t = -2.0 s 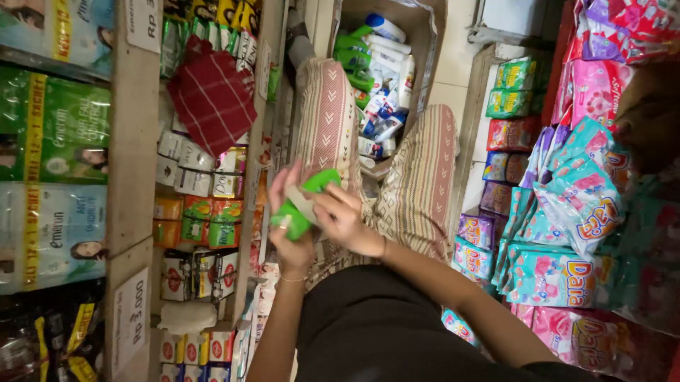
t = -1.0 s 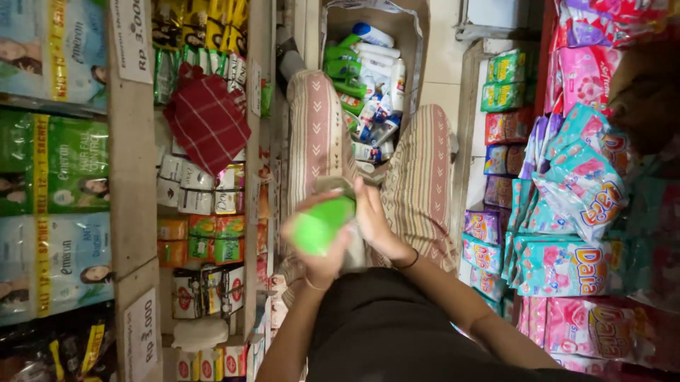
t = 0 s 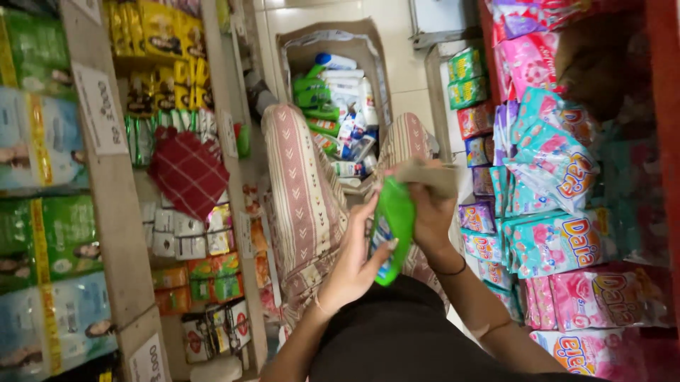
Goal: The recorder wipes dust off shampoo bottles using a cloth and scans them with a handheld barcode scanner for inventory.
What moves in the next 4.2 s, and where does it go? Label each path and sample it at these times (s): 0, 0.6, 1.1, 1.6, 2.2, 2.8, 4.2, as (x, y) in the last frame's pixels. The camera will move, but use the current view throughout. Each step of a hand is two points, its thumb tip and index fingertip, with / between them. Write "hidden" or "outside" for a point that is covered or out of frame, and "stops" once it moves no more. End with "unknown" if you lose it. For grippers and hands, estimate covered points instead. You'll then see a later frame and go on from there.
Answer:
green shampoo bottle with blue label: (390, 230) (362, 221) (283, 236) (235, 299) (239, 255) (267, 227) (295, 211)
beige cloth: (427, 178) (347, 171) (343, 254) (174, 235) (188, 237) stops
red checked cloth: (188, 173) (188, 173) (188, 173) (188, 173) (124, 167) (133, 166) (290, 259)
left hand: (391, 244)/(378, 195) (320, 205)/(344, 183) (248, 248)/(271, 220) (221, 307)/(224, 293) (217, 269)/(236, 244) (237, 236)/(260, 204) (248, 227)/(285, 191)
right hand: (405, 186)/(403, 171) (354, 187)/(347, 179) (352, 247)/(353, 249) (155, 196)/(148, 177) (170, 184)/(136, 141) (184, 188)/(139, 148) (306, 273)/(292, 261)

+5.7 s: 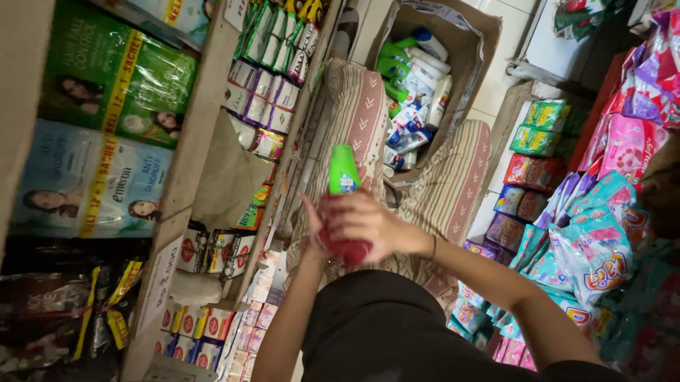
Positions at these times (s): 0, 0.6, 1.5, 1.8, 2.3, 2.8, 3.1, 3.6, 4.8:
green shampoo bottle with blue label: (343, 189) (337, 192) (338, 188) (337, 198) (327, 185) (339, 213) (375, 198) (352, 202) (342, 179)
red checked cloth: (345, 228) (337, 254) (331, 238) (325, 156) (333, 227) (337, 168) (396, 165) (370, 161) (347, 197)
left hand: (296, 191)/(355, 170) (300, 191)/(344, 169) (331, 187)/(347, 166) (317, 193)/(341, 184) (306, 187)/(338, 167) (313, 192)/(341, 179) (349, 191)/(365, 169) (339, 196)/(354, 184) (306, 185)/(342, 169)
right hand: (337, 261)/(330, 238) (333, 281)/(323, 257) (324, 271)/(313, 239) (318, 177)/(318, 144) (334, 272)/(324, 221) (320, 202)/(338, 146) (380, 172)/(397, 145) (357, 173)/(371, 155) (334, 226)/(350, 180)

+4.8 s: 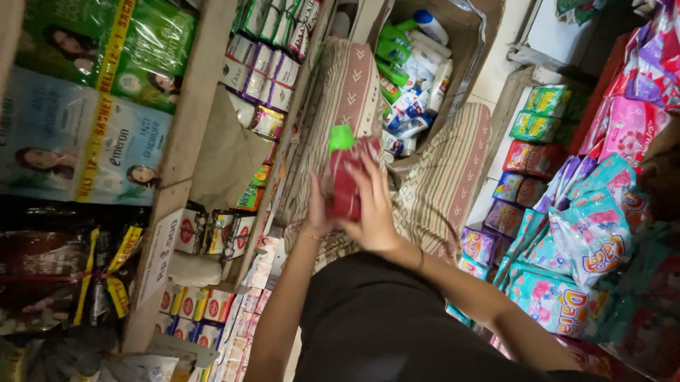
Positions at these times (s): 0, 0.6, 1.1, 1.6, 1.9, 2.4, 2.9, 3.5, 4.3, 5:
green shampoo bottle with blue label: (343, 164) (359, 187) (350, 160) (357, 186) (347, 188) (275, 156) (209, 131) (225, 231) (216, 222) (402, 186)
red checked cloth: (348, 183) (347, 122) (354, 189) (319, 132) (328, 129) (301, 83) (242, 56) (212, 127) (191, 102) (227, 183)
left hand: (306, 170)/(343, 154) (324, 176)/(346, 150) (312, 178)/(342, 152) (367, 192)/(337, 153) (361, 203)/(337, 169) (379, 274)/(364, 253) unknown
right hand: (334, 212)/(353, 165) (339, 152)/(357, 106) (353, 221)/(354, 181) (319, 154)/(317, 113) (310, 152)/(324, 115) (280, 101)/(285, 76) (211, 70)/(214, 48) (188, 168)/(174, 156) (230, 175)/(196, 136) (545, 196)/(541, 189)

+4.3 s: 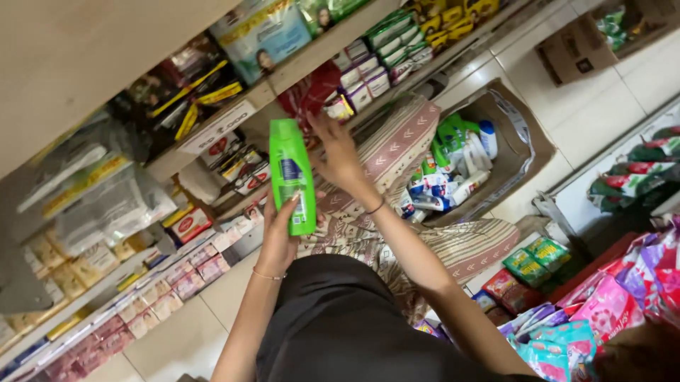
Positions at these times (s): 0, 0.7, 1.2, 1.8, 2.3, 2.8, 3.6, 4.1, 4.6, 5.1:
green shampoo bottle with blue label: (291, 176) (437, 234) outside outside (494, 332) (472, 262) (439, 233) (413, 230) (367, 224) (364, 193)
red checked cloth: (310, 93) (317, 143) stops
black barcode scanner: hidden hidden outside outside outside (515, 359) (478, 316) (474, 278) (341, 113) (315, 149)
left hand: (297, 197)/(298, 178) (414, 219)/(445, 254) (518, 370)/outside outside (493, 325)/(503, 351) (462, 259)/(487, 282) (420, 231)/(449, 245) (393, 232)/(424, 239) (376, 265)/(348, 208) (360, 222)/(328, 183)
right hand: (310, 155)/(313, 113) (536, 322)/(534, 316) outside outside outside (588, 372)/outside (552, 325)/(583, 340) (513, 276)/(557, 280) (333, 133)/(363, 97) (380, 185)/(365, 175)

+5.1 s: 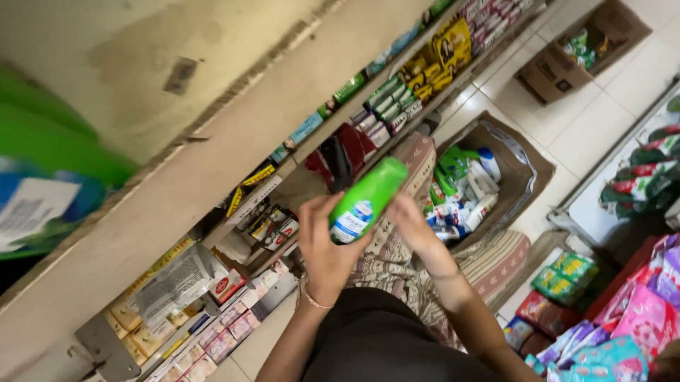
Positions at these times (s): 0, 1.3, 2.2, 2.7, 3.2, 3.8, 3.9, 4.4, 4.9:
green shampoo bottle with blue label: (368, 201) outside outside outside hidden hidden hidden hidden hidden
open cardboard box of bottles: (483, 183) (483, 183) (483, 183) (483, 183) (437, 221) (412, 221) (409, 219) (421, 229) (462, 242)
left hand: (368, 227)/(337, 194) (102, 243)/(53, 216) (94, 229)/(48, 193) (321, 298)/(315, 282) (415, 293)/(421, 286) (422, 298)/(419, 295) (409, 299)/(406, 294) (413, 298)/(411, 290) (429, 276)/(427, 273)
right hand: (383, 198)/(369, 190) outside outside (409, 95)/(447, 59) (467, 320)/(485, 314) outside outside outside (490, 364)/(498, 362)

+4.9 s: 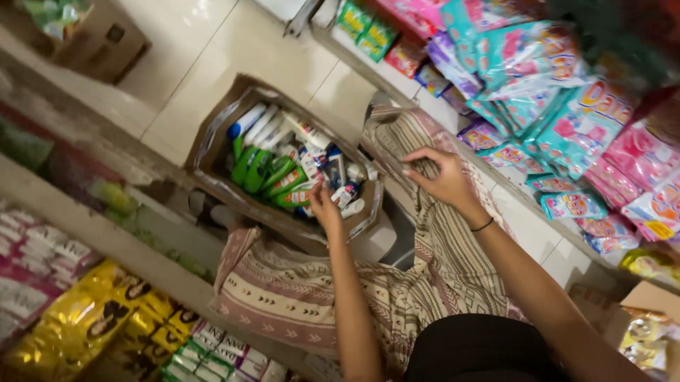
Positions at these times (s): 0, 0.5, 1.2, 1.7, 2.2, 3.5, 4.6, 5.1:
green shampoo bottle with orange label: (283, 175) (283, 175) (283, 175) (262, 145) (276, 152) (297, 156) stops
second green shampoo bottle with blue label: hidden hidden hidden hidden hidden (280, 173) (311, 203) (348, 299)
left hand: (323, 187)/(322, 182) (326, 169)/(320, 169) (312, 188)/(308, 182) (307, 197)/(303, 190) (271, 205)/(268, 200) (266, 238)/(264, 228) (248, 237)/(250, 225) (325, 280)/(350, 259)
right hand: (407, 171)/(407, 159) (334, 174)/(335, 178) (308, 164)/(304, 154) (294, 147)/(288, 136) (315, 154)/(312, 148) (276, 179)/(281, 166) (332, 182)/(319, 170) (330, 292)/(310, 281)

